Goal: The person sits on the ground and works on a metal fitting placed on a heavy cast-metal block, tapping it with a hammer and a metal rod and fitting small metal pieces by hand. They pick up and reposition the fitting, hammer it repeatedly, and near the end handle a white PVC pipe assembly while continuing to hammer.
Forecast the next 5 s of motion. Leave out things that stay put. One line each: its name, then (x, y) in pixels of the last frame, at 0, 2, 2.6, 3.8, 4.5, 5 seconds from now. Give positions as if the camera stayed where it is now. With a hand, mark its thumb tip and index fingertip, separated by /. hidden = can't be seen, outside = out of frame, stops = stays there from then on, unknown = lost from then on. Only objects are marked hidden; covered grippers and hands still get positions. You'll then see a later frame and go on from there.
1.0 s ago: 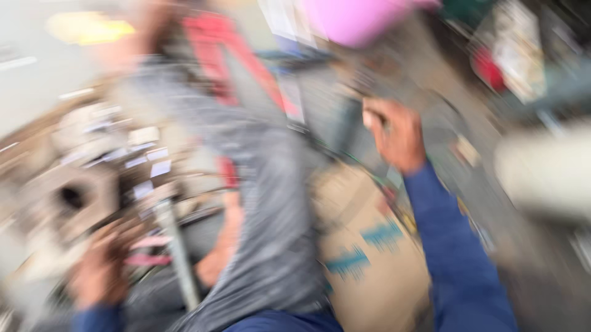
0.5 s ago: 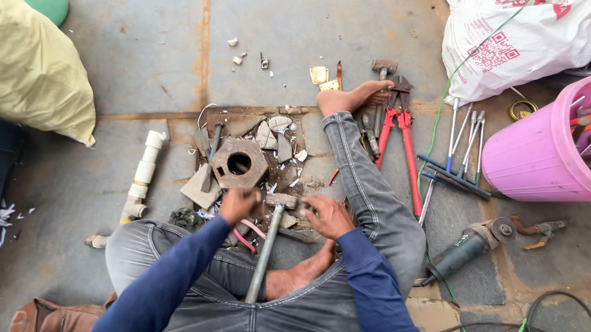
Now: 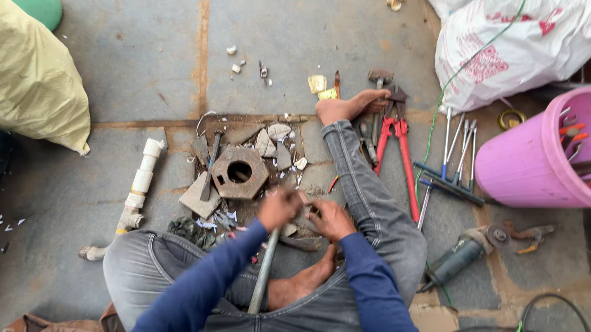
dark metal chisel: (211, 165) (211, 165) (211, 165) (206, 174) (174, 158) (172, 166)
right hand: (308, 214)/(309, 202) outside (266, 260)/(267, 258) (270, 264)/(272, 258) (274, 262)/(275, 255) (275, 260)/(277, 253)

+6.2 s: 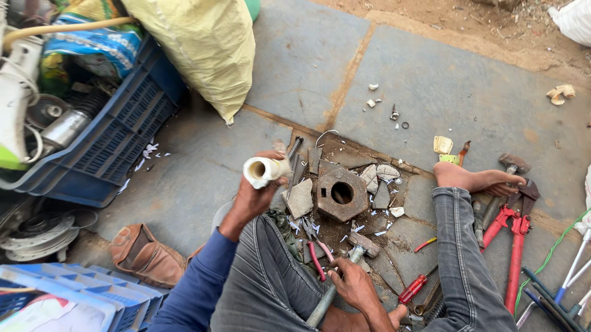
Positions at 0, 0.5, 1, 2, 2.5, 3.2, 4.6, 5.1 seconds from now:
white PVC pipe with metal tap: (265, 172) (327, 235) (347, 243) (344, 228) (350, 227) (366, 219) (338, 190) (341, 189)
left hand: (287, 179)/(279, 159) (293, 203)/(299, 180) (313, 198)/(318, 183) (307, 185)/(309, 180) (314, 200)/(312, 183) (372, 283)/(368, 250) (306, 206)/(303, 194) (311, 197)/(293, 186)
right hand: (330, 272)/(334, 266) (340, 263)/(387, 251) (358, 271)/(370, 251) (386, 268)/(358, 258) (369, 274)/(363, 255) (364, 276)/(370, 261) (336, 283)/(350, 280) (333, 288)/(340, 299)

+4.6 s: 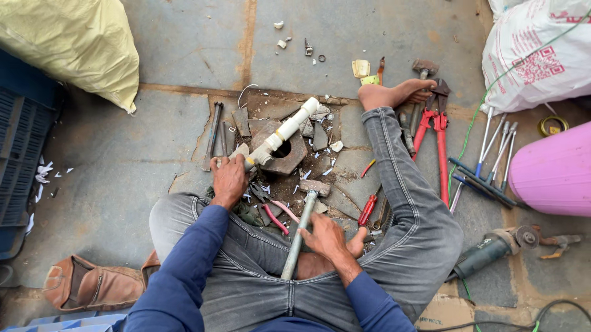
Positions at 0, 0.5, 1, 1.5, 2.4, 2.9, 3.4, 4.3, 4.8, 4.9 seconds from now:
white PVC pipe with metal tap: (270, 145) (275, 144) (278, 144) (280, 146) (283, 144) (287, 140) (291, 142) (291, 135) stops
hammer with steel pipe handle: (304, 221) (311, 224) (317, 225) (319, 225) (329, 218) (308, 171) (330, 151) (321, 152) (342, 134) (321, 156)
left hand: (248, 172)/(241, 161) (250, 161)/(227, 156) (233, 160)/(229, 167) (232, 155)/(228, 155) (229, 134)/(224, 146) (240, 136)/(226, 143) (244, 138)/(233, 144) stops
right hand: (298, 232)/(311, 224) (298, 237)/(308, 244) (307, 237)/(306, 240) (309, 232)/(306, 234) (316, 231)/(319, 231) (305, 184)/(309, 192) (329, 166)/(323, 177) (322, 159)/(326, 173) (336, 157)/(336, 160) (325, 164)/(330, 175)

